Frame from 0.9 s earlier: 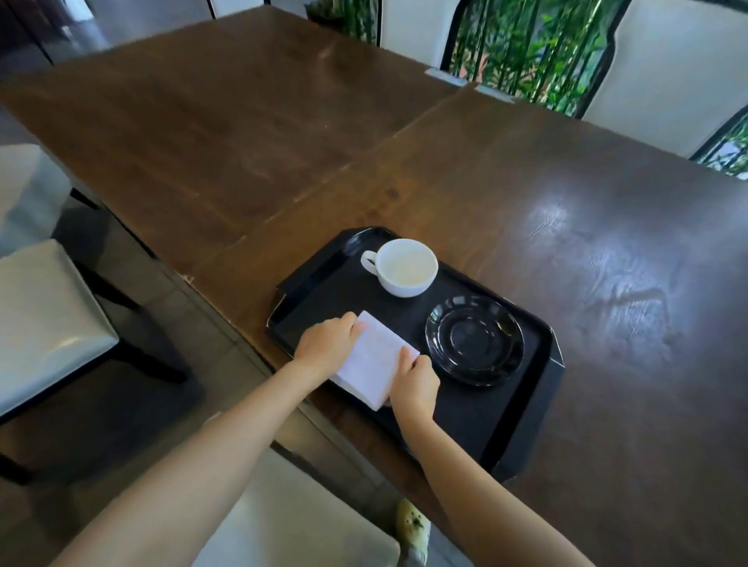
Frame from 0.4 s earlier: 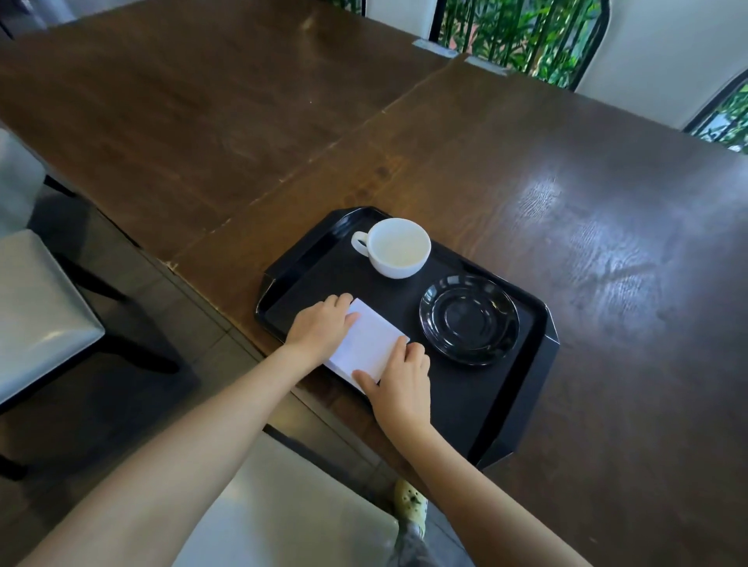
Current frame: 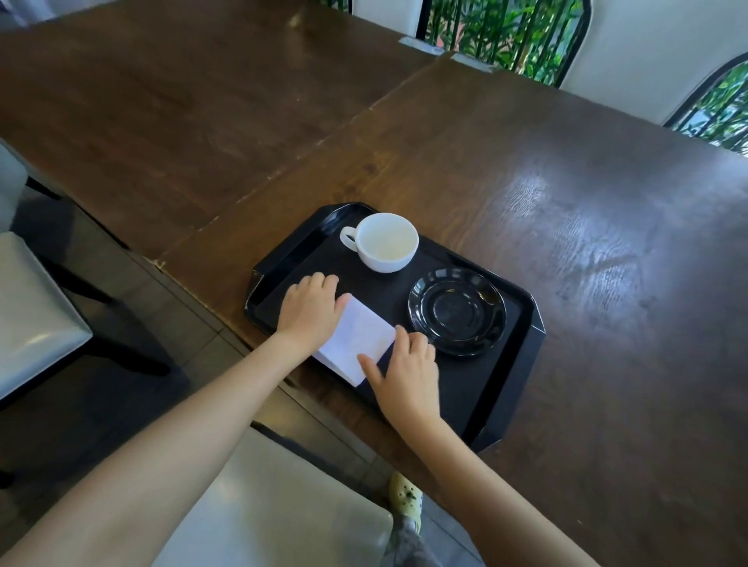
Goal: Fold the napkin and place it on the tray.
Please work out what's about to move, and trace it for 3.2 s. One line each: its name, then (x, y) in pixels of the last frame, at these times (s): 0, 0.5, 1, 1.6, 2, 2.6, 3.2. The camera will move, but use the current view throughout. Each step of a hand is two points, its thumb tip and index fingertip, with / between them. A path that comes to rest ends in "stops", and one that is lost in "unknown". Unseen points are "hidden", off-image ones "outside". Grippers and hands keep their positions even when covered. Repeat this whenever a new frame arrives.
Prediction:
left hand: (345, 290)/(334, 277) (409, 303)/(412, 296) (416, 295)/(402, 276) (361, 250)/(356, 238) (352, 238)/(348, 227) (379, 337)/(356, 295) (388, 340)/(366, 298)
right hand: (364, 350)/(402, 320) (453, 351)/(505, 295) (461, 333)/(510, 281) (397, 262)/(404, 218) (383, 256)/(402, 217) (443, 338)/(496, 278) (454, 337)/(497, 278)

